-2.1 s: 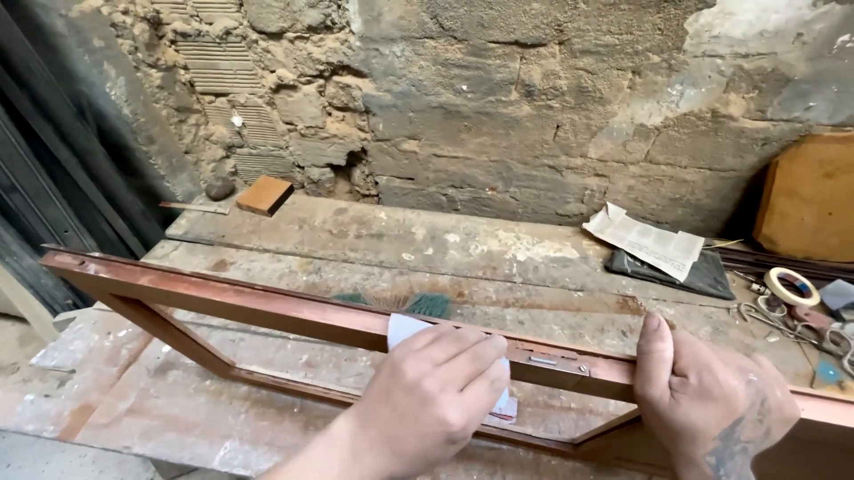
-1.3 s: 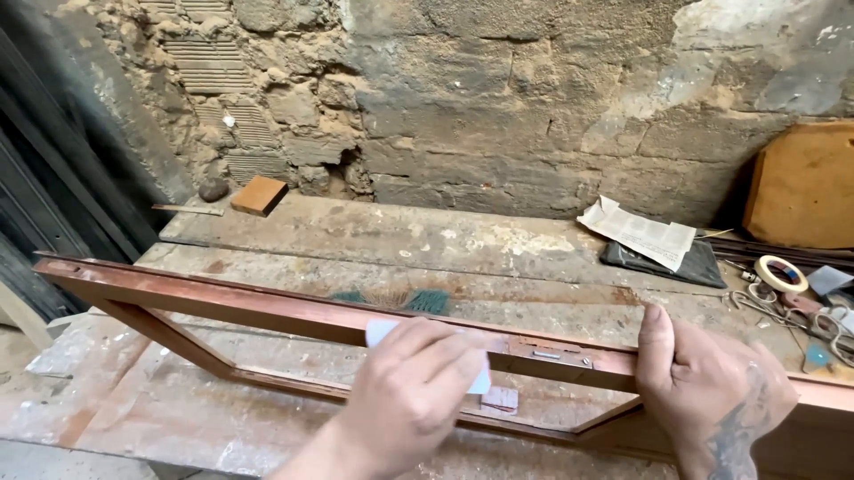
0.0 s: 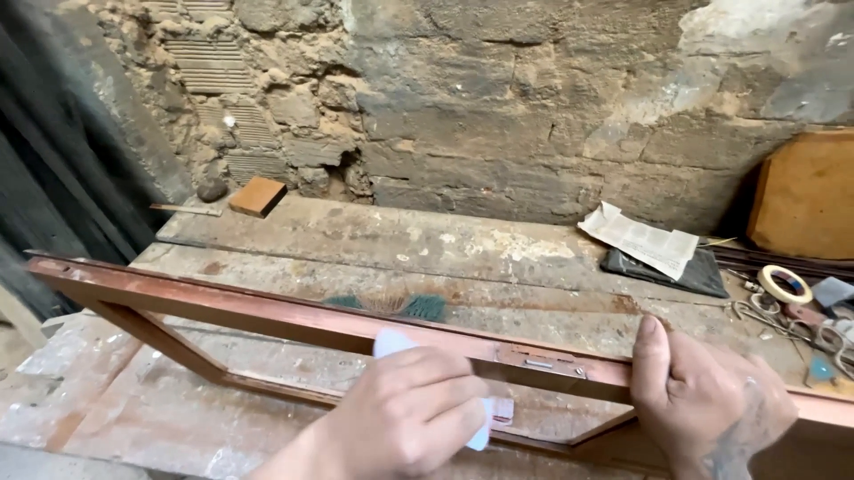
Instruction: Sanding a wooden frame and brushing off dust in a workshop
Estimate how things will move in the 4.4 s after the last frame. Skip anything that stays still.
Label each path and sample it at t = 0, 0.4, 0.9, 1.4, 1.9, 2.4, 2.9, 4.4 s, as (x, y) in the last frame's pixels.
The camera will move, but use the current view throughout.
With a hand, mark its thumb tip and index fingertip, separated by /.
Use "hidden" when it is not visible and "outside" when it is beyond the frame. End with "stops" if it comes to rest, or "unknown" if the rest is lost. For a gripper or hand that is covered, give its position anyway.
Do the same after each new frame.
white-backed sandpaper sheet: (427, 383) (431, 363) (432, 368) (437, 366) (433, 367) (397, 354) (442, 375) (432, 381)
left hand: (488, 405)/(475, 413) (478, 380)/(484, 385) (478, 382)/(477, 395) (482, 376)/(482, 386) (480, 373)/(487, 375) (406, 372)/(435, 365) (461, 386)/(497, 385) (489, 403)/(494, 394)
right hand: (664, 312)/(665, 378) (668, 310)/(671, 384) (670, 317)/(676, 401) (666, 312)/(669, 382) (663, 308)/(668, 379) (665, 311)/(667, 378) (671, 319)/(670, 392) (684, 328)/(679, 387)

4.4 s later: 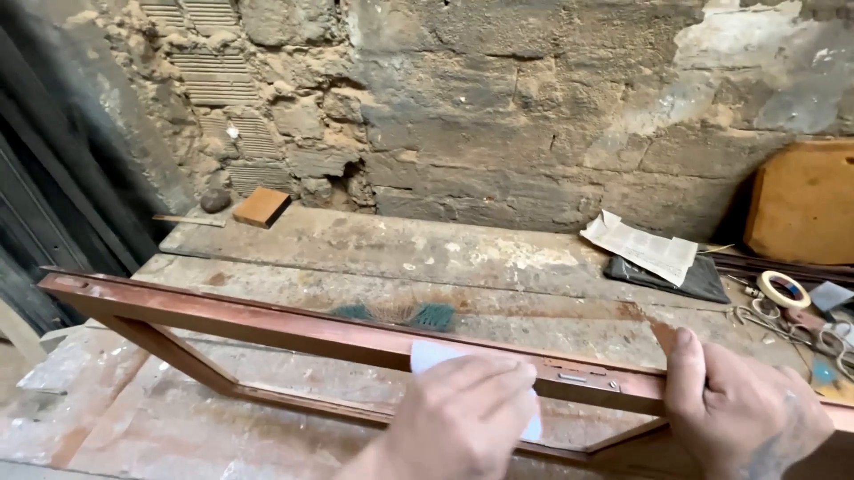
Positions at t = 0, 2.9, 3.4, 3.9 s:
white-backed sandpaper sheet: (470, 383) hidden (248, 258) (238, 256)

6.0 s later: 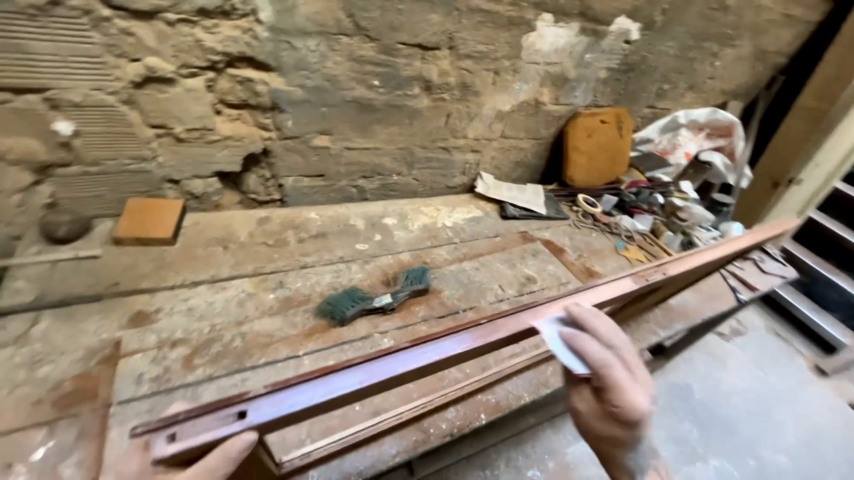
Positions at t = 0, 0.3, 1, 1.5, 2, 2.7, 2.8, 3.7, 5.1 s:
white-backed sandpaper sheet: (566, 344) (551, 341) outside (140, 456) (202, 443) outside (266, 433) (352, 405) outside
left hand: (247, 438)/(214, 407) (260, 427)/(242, 406) (261, 439)/(259, 412) (257, 427)/(249, 416) (259, 425)/(232, 446) (276, 437)/(262, 437) (269, 431)/(252, 449) (272, 433)/(263, 400) (279, 431)/(281, 411)
right hand: (555, 346)/(563, 331) (584, 345)/(539, 319) outside/(172, 443) (191, 464)/(145, 417) (259, 444)/(216, 414) outside/(121, 454) (300, 444)/(271, 418) (377, 407)/(344, 379) outside/(141, 451)

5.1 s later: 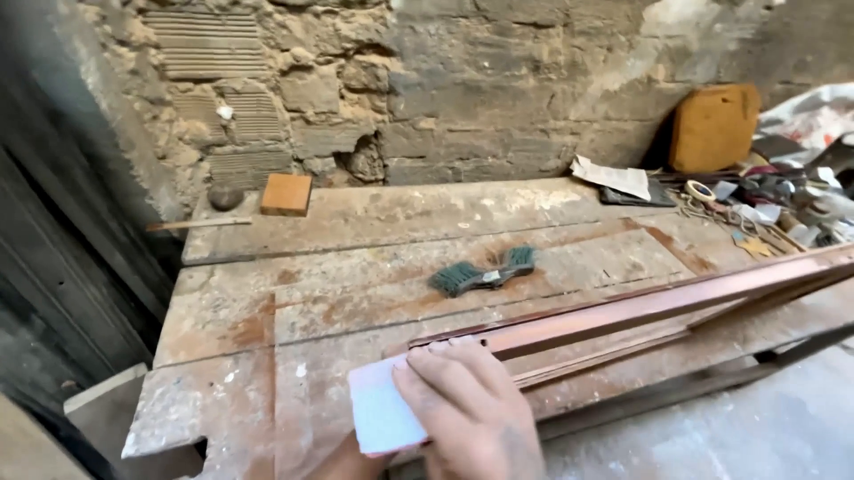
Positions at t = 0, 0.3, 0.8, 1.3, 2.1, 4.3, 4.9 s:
white-backed sandpaper sheet: (398, 400) (520, 379) (415, 415) (411, 419) (452, 399) (405, 393) (638, 336)
left hand: (462, 377)/(466, 360) (477, 383)/(472, 357) (480, 387)/(472, 359) (455, 386)/(453, 384) (441, 382)/(434, 386) (479, 367)/(473, 352) (448, 368)/(433, 351)
right hand: (424, 407)/(399, 371) (550, 378)/(549, 350) (415, 419)/(419, 383) (419, 433)/(409, 392) (472, 417)/(461, 381) (468, 401)/(452, 349) (682, 389)/(643, 322)

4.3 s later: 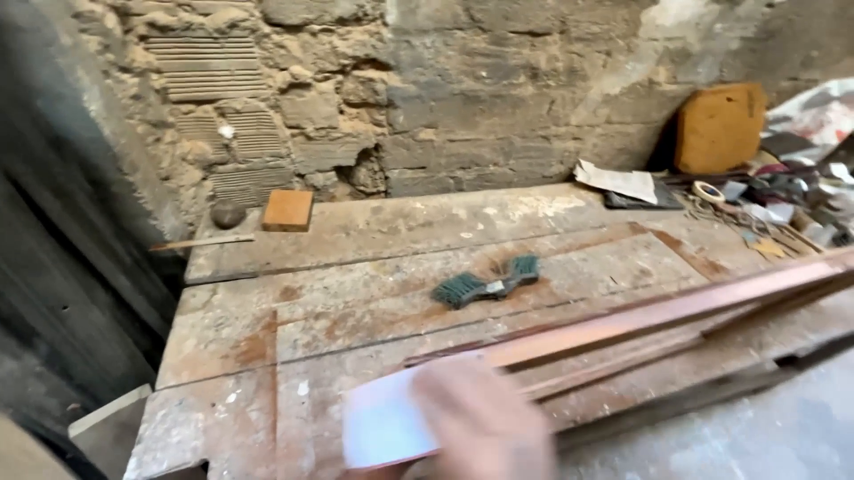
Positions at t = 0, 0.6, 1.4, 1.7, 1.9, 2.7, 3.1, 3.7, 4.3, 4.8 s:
white-backed sandpaper sheet: (400, 412) (648, 348) (589, 348) (693, 300) (763, 276) (627, 321) (591, 359) (642, 360) (772, 195) (810, 207)
left hand: (482, 379)/(476, 363) (452, 379)/(436, 362) (414, 339)/(420, 354) (403, 331)/(414, 352) (403, 331)/(414, 348) (397, 329)/(412, 366) (383, 346)/(403, 371) (354, 357)/(344, 369) (692, 242)/(688, 204) (811, 210)/(814, 192)
right hand: (466, 420)/(449, 365) (697, 404)/(654, 332) (637, 352)/(604, 329) (727, 315)/(697, 281) (793, 280)/(753, 259) (645, 331)/(643, 299) (614, 352)/(596, 335) (646, 377)/(618, 355) (789, 210)/(747, 195) (758, 234)/(746, 202)

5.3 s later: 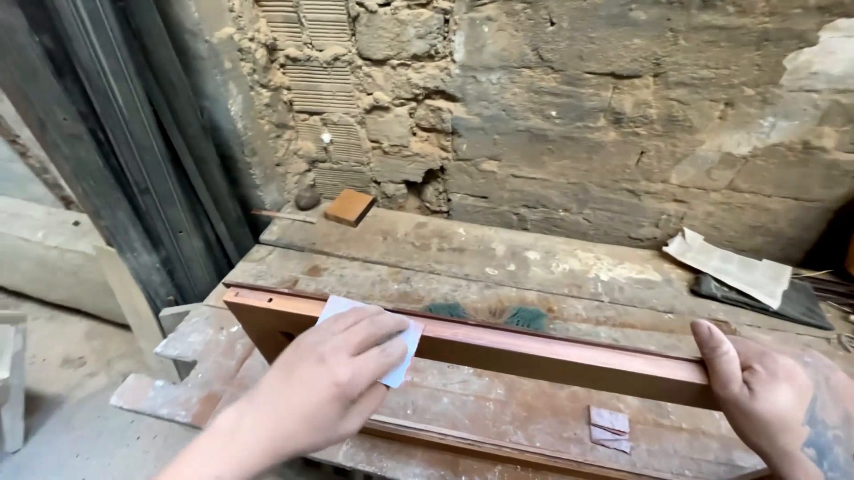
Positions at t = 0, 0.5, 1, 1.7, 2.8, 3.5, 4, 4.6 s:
white-backed sandpaper sheet: (376, 339) (412, 355) (504, 375) (419, 359) (575, 403) (498, 383) (486, 367) (335, 320)
left hand: (385, 370)/(403, 353) (390, 373)/(417, 349) (473, 390)/(499, 389) (393, 378)/(409, 374) (549, 430)/(562, 416) (435, 423)/(504, 381) (427, 404)/(498, 362) (311, 332)/(357, 317)
right hand: (702, 328)/(733, 388) (709, 346)/(737, 410) (712, 344)/(727, 405) (731, 337)/(732, 403) (742, 354)/(733, 411) (759, 366)/(727, 405) (751, 349)/(727, 395) (739, 333)/(718, 378)

